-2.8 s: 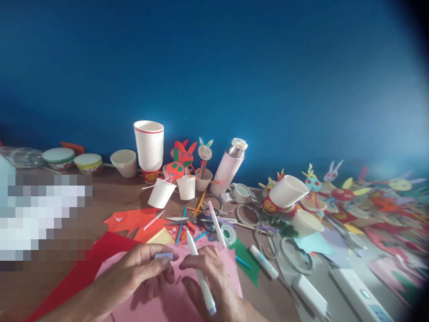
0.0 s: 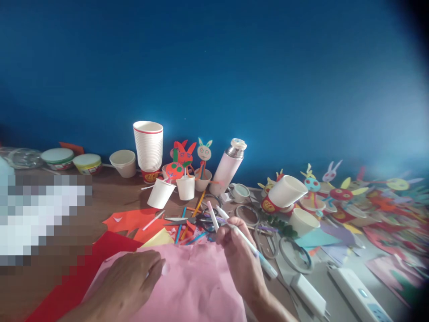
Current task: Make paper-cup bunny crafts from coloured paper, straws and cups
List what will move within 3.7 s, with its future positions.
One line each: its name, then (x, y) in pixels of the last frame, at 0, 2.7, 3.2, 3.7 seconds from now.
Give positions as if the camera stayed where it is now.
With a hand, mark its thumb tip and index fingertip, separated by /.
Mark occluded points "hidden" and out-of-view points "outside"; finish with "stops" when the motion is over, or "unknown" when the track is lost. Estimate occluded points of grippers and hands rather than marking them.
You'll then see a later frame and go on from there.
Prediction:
white marker with purple end: (247, 243) (208, 263) stops
right hand: (235, 232)/(229, 228) (197, 269)/(193, 270) (197, 280)/(194, 274) (195, 275)/(193, 261)

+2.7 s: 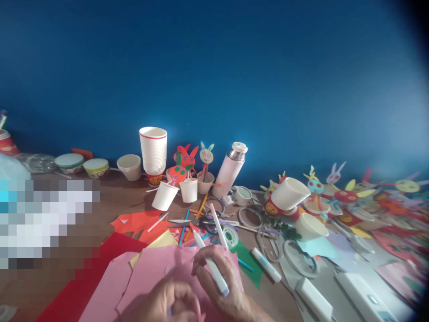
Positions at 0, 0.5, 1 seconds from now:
right hand: (200, 269)/(197, 270) (201, 280)/(197, 274) (199, 275)/(196, 261)

